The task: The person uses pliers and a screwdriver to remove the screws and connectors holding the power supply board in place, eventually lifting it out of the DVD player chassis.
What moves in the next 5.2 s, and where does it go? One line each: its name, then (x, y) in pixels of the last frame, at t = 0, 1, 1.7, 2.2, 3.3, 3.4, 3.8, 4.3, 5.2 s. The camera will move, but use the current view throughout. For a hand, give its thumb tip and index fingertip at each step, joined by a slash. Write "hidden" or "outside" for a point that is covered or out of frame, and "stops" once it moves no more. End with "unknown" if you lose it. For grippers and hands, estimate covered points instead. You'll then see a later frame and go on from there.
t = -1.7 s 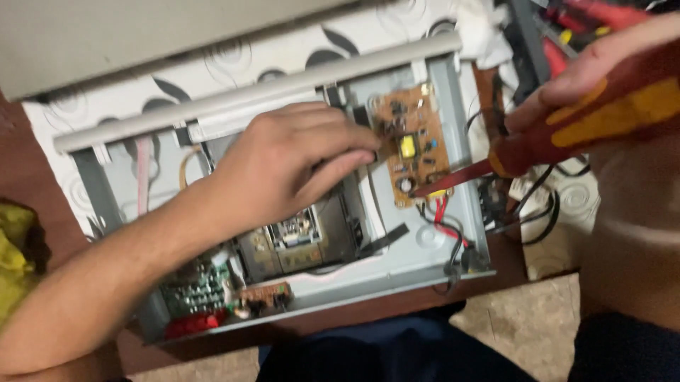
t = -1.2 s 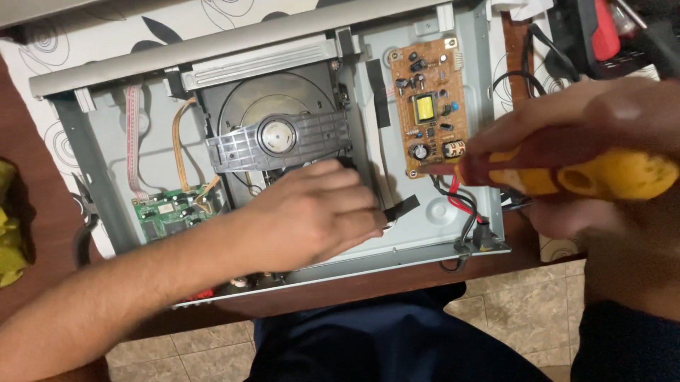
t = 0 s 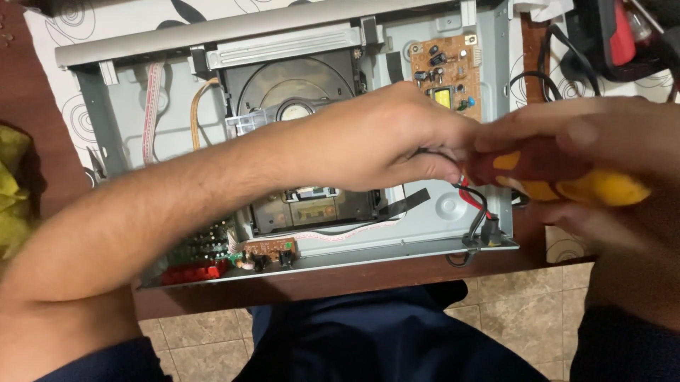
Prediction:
red and yellow screwdriver: (547, 173) (514, 186) (511, 118) (555, 149) (542, 148) (552, 151) (606, 148) (610, 150) (641, 131)
left hand: (466, 188)/(480, 170) (467, 195)/(467, 188) (458, 178)/(458, 163) (463, 180)/(475, 173) (442, 184)/(457, 149) (426, 161)/(429, 171) (415, 173)/(406, 184) (427, 179)/(415, 174) (467, 95)/(468, 107)
right hand: (552, 198)/(528, 127) (559, 219)/(553, 194) (475, 230)/(579, 191) (515, 231)/(559, 143) (519, 169)/(645, 125) (529, 182)/(675, 127) (570, 181)/(660, 71) (569, 181)/(671, 79) outside

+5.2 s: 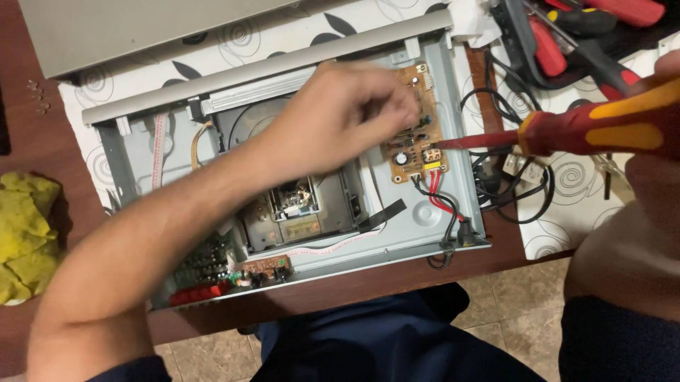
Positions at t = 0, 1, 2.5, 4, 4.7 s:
red and yellow screwdriver: (584, 127) (626, 115) (525, 166) (501, 164) (513, 164)
left hand: (413, 112)/(418, 122) (461, 77)/(459, 68) (484, 182)/(525, 136) (473, 182)/(477, 176) (477, 195)/(469, 173)
right hand: (638, 132)/(669, 67) (619, 146)/outside (518, 194)/(515, 182) (535, 184)/(542, 178) (505, 214)/(531, 173)

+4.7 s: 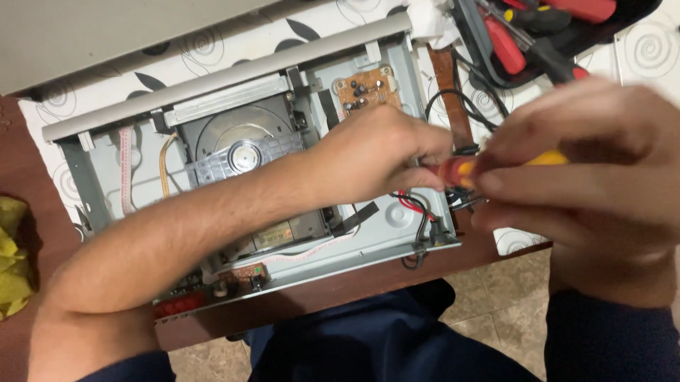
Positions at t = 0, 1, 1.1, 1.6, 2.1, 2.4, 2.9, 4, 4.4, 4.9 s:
red and yellow screwdriver: (467, 171) (478, 164) (482, 170) (496, 165) (475, 140) (490, 137) (555, 124) (595, 132) (600, 130) (595, 133)
left hand: (445, 198)/(435, 178) (434, 187)/(452, 172) (442, 189)/(432, 179) (446, 189)/(437, 170) (445, 186)/(427, 164) (444, 188)/(426, 161) (405, 172)/(410, 169) (430, 157)/(417, 168) (401, 133)/(396, 135) (414, 96)/(420, 93)
right hand: (463, 221)/(484, 180) (492, 187)/(527, 157) (471, 242)/(526, 165) (467, 217)/(546, 162) (465, 168)/(526, 117) (458, 175)/(540, 117) (553, 143)/(677, 82) (596, 145)/outside (617, 140)/outside (603, 153)/outside

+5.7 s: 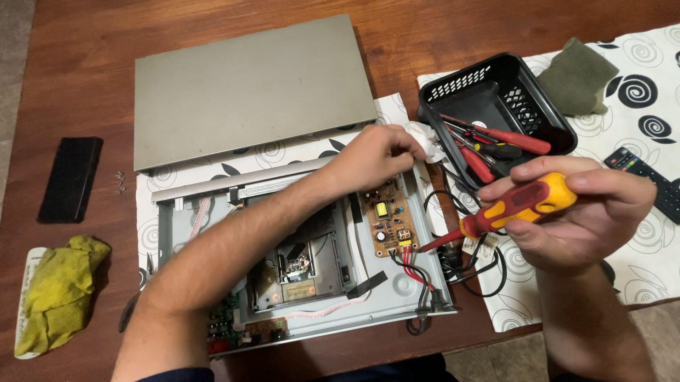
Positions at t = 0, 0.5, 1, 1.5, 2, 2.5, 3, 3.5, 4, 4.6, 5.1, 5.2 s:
red and yellow screwdriver: (507, 209) (504, 211) (487, 213) (506, 195) (497, 196) (496, 195) (470, 195) (402, 156) (386, 143) (378, 139) (370, 148) (375, 148)
left hand: (412, 157)/(425, 160) (433, 180)/(423, 175) (425, 190)/(430, 189) (427, 178)/(427, 173) (433, 165)/(434, 173) (432, 169)/(434, 176) (402, 207)/(402, 196) (380, 200)/(390, 181) (363, 178)/(371, 159) (366, 176)/(380, 168) (374, 184)/(373, 173) (374, 181)/(370, 174)
right hand: (516, 227)/(581, 192) (506, 232)/(572, 193) (486, 233)/(538, 194) (507, 205)/(577, 173) (498, 208)/(564, 178) (500, 209)/(560, 176) (469, 213)/(506, 161) (392, 184)/(407, 123) (376, 156)/(395, 114) (372, 154)/(384, 110) (370, 156)/(359, 127) (356, 174)/(360, 132)

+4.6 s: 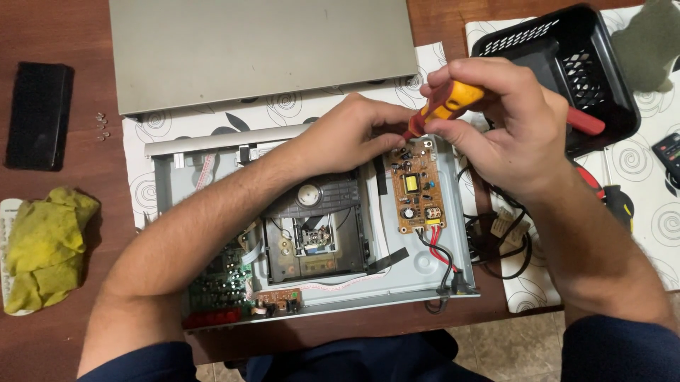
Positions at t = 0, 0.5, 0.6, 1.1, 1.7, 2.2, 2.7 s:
red and yellow screwdriver: (441, 106) (432, 118) (438, 119) (428, 94) (437, 102) stops
left hand: (403, 142)/(422, 135) (411, 152)/(411, 140) (411, 149)/(407, 140) (411, 149)/(402, 139) (408, 148)/(408, 143) (414, 152)/(398, 140) (412, 150)/(390, 137)
right hand: (427, 123)/(458, 69) (430, 127)/(425, 89) (408, 147)/(424, 96) (411, 113)/(434, 52) (419, 112)/(426, 75) (413, 110)/(434, 72) (415, 116)/(429, 78)

